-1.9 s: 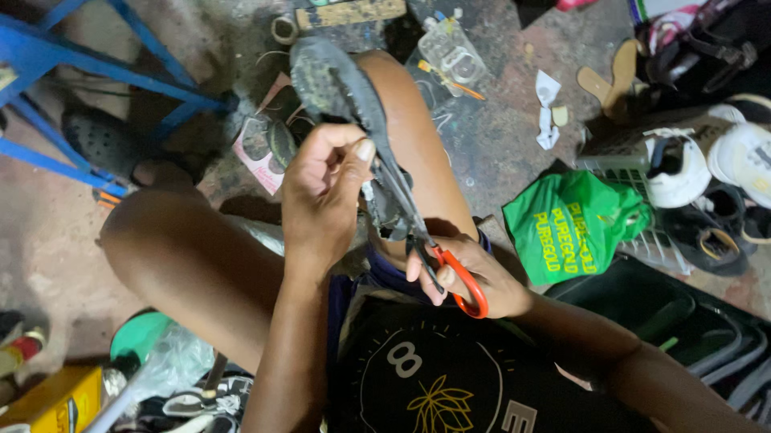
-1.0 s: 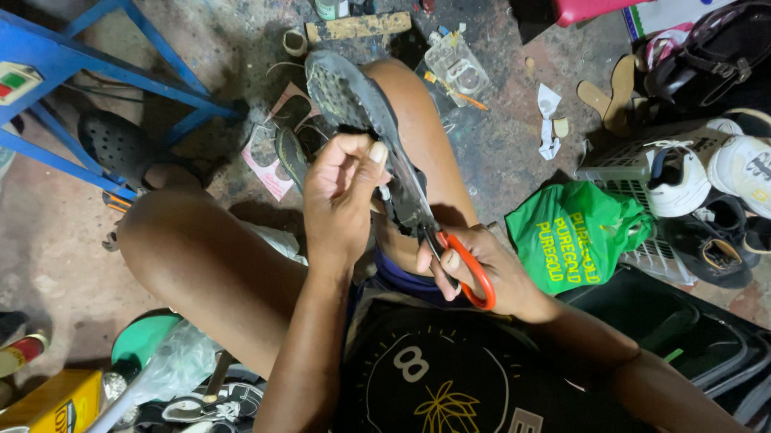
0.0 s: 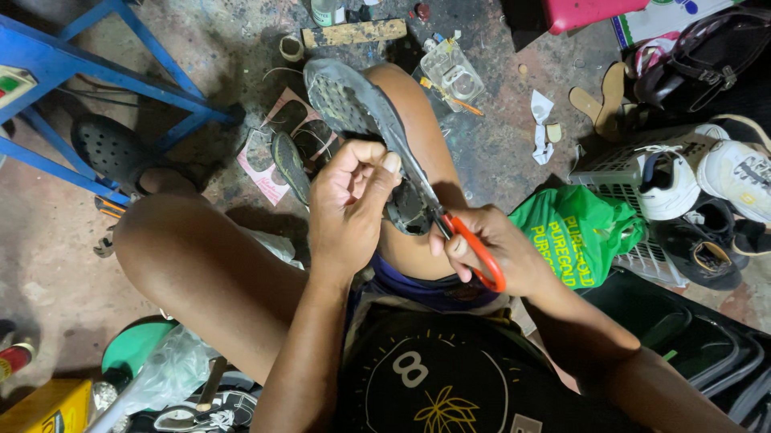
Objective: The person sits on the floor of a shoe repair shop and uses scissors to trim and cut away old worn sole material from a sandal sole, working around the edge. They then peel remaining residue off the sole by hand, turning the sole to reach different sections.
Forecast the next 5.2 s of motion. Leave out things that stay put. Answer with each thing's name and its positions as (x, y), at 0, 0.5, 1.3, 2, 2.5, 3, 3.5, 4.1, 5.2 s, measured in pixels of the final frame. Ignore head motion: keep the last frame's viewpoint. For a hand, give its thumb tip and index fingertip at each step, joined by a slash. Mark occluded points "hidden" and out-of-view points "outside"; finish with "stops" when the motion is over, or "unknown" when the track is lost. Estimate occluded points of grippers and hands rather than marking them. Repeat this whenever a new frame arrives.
scissors with orange and black handles: (441, 216) (449, 208) (448, 202) (433, 206) (444, 202) (441, 205) (441, 212) (454, 209) (465, 198)
worn dark gray sandal: (367, 135) (371, 132) (372, 133) (364, 128) (377, 133) (384, 136) (383, 136) (393, 141) (408, 145)
left hand: (394, 161)/(393, 166) (399, 159)/(400, 161) (403, 167)/(398, 172) (382, 139)/(373, 141) (397, 154)/(388, 158) (399, 165)/(392, 165) (404, 153)/(391, 152) (414, 169)/(406, 170) (431, 181)/(421, 177)
right hand: (446, 244)/(440, 254) (452, 235)/(456, 248) (473, 228)/(452, 245) (445, 238)/(439, 243) (479, 232)/(438, 247) (457, 224)/(443, 253) (457, 245)/(442, 251) (481, 245)/(449, 246) (485, 234)/(463, 238)

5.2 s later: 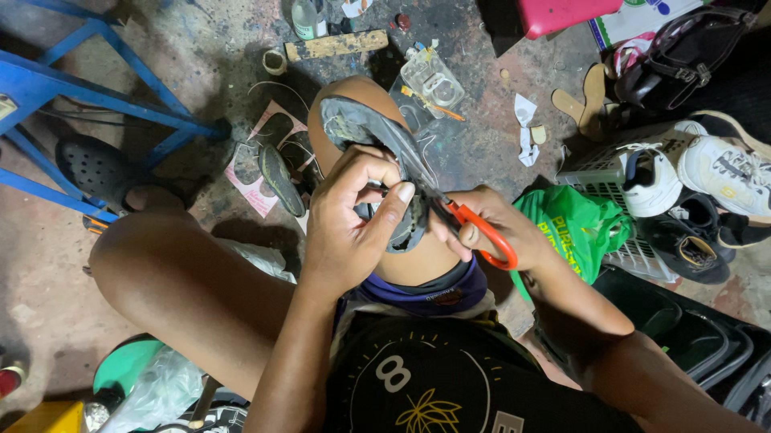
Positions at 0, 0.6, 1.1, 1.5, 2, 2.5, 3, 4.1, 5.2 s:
scissors with orange and black handles: (443, 203) (449, 199) (439, 207) (437, 213) (430, 222) (427, 221) (432, 215) (438, 220) (429, 217)
worn dark gray sandal: (383, 154) (380, 157) (374, 155) (373, 159) (368, 160) (365, 164) (366, 164) (362, 161) (357, 161)
left hand: (407, 187)/(397, 184) (400, 191)/(388, 193) (396, 183)/(371, 157) (378, 168)/(372, 158) (385, 177)/(377, 171) (387, 185)/(381, 186) (392, 190)/(386, 191) (392, 189)/(375, 198) (387, 192)/(369, 199)
right hand: (462, 238)/(445, 242) (458, 241)/(462, 235) (443, 238)/(453, 240) (473, 247)/(431, 252) (452, 251)/(428, 260) (451, 249)/(432, 260) (449, 245)/(438, 252) (477, 251)/(445, 260) (439, 245)/(446, 252)

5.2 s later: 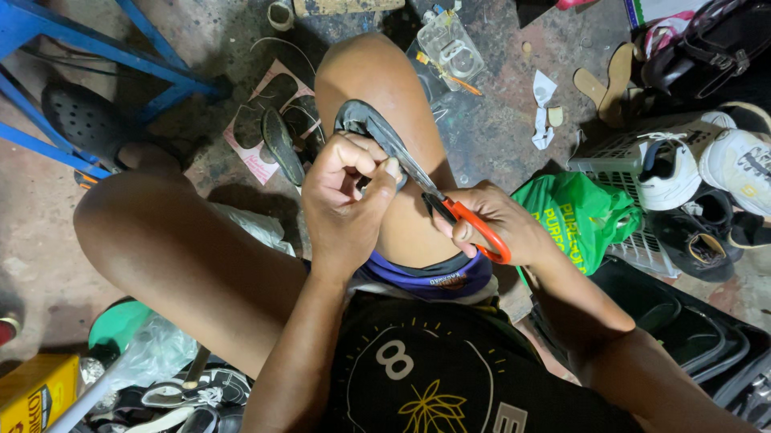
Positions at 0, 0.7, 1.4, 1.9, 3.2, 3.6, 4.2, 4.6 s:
scissors with orange and black handles: (438, 197) (446, 192) (437, 201) (445, 201) (457, 202) (461, 196) (475, 189) (479, 182)
worn dark gray sandal: (366, 132) (374, 137) (375, 138) (359, 119) (346, 135) stops
left hand: (396, 168)/(377, 174) (402, 178)/(371, 165) (394, 156)/(377, 132) (406, 148)/(394, 122) (417, 171)/(407, 174) (426, 164)/(414, 168) stops
right hand: (447, 228)/(452, 235) (447, 233)/(457, 230) (451, 236)/(442, 237) (456, 247)/(447, 240) (468, 246)/(458, 235) (483, 239)/(470, 226) (476, 226)/(490, 220) (486, 221)/(505, 217)

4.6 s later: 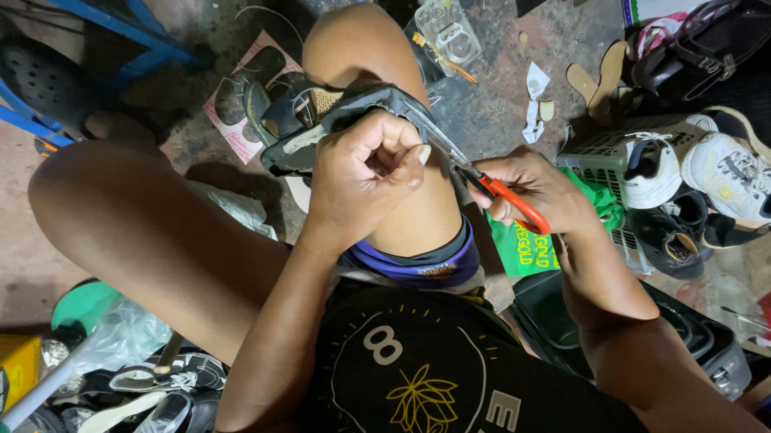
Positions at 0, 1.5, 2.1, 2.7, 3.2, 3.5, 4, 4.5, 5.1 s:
scissors with orange and black handles: (472, 172) (491, 107) (480, 179) (463, 221) (457, 209) (464, 196) (472, 190) (468, 198) (456, 207)
worn dark gray sandal: (335, 118) (347, 117) (333, 117) (330, 120) (328, 123) (329, 125) (330, 128) (358, 38) (357, 45)
left hand: (425, 153)/(411, 153) (422, 174)/(420, 140) (407, 156)/(406, 146) (404, 157)/(395, 153) (413, 163)/(401, 161) (414, 164)/(403, 162) (416, 170)/(406, 166) (430, 163)/(422, 150) (433, 156)/(409, 160)
right hand: (477, 212)/(496, 208) (432, 150)/(439, 144) (485, 219)/(462, 215) (478, 257)/(459, 256) (456, 243)/(461, 237) (466, 232)/(481, 229) (477, 233)/(495, 215) (499, 229)/(453, 235) (502, 230)/(431, 255)

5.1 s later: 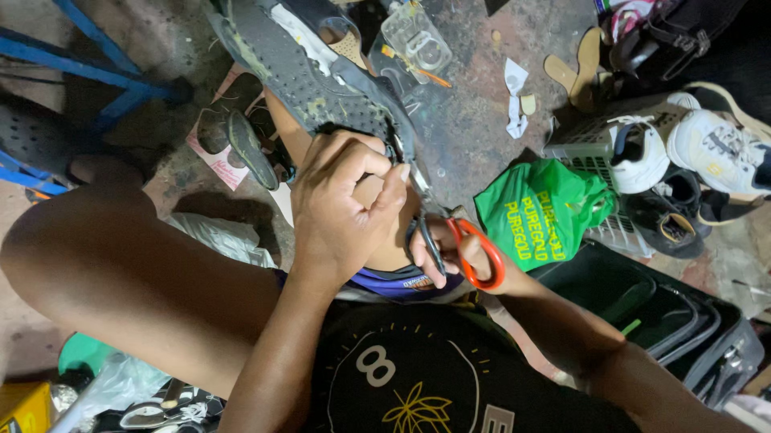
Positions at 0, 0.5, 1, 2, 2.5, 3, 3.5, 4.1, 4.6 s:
worn dark gray sandal: (316, 70) (314, 79) (318, 81) (323, 85) (327, 89) (318, 85) (315, 74) (315, 81) (317, 82)
left hand: (405, 168)/(381, 175) (405, 165)/(374, 165) (398, 165)/(390, 155) (403, 168)/(400, 171) (407, 175)/(402, 175) (354, 162)/(327, 150) (397, 165)/(375, 158) (395, 170)/(386, 173) (398, 176)/(387, 177)
right hand: (483, 234)/(421, 263) (464, 248)/(426, 249) (459, 247)/(435, 243) (448, 244)/(433, 245) (441, 235)/(435, 243) (445, 244)/(430, 246) (451, 252)/(425, 257) (448, 242)/(419, 251) (447, 241)/(427, 251)

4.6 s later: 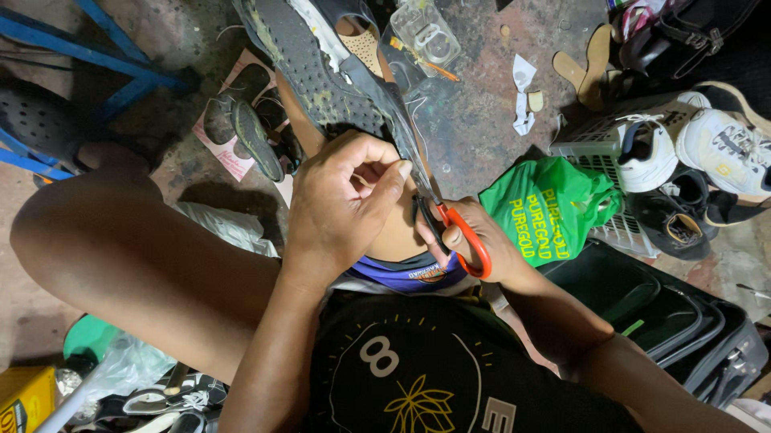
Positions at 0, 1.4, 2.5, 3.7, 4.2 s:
scissors with orange and black handles: (435, 202) (429, 203) (428, 201) (414, 199) (414, 203)
left hand: (404, 167)/(393, 168) (398, 157)/(392, 160) (401, 173)/(395, 178) (368, 155)/(340, 161) (375, 155)/(366, 154)
right hand: (452, 233)/(431, 244) (448, 237)/(429, 244) (451, 231)/(425, 244) (427, 235)/(424, 242) (419, 238)/(430, 249)

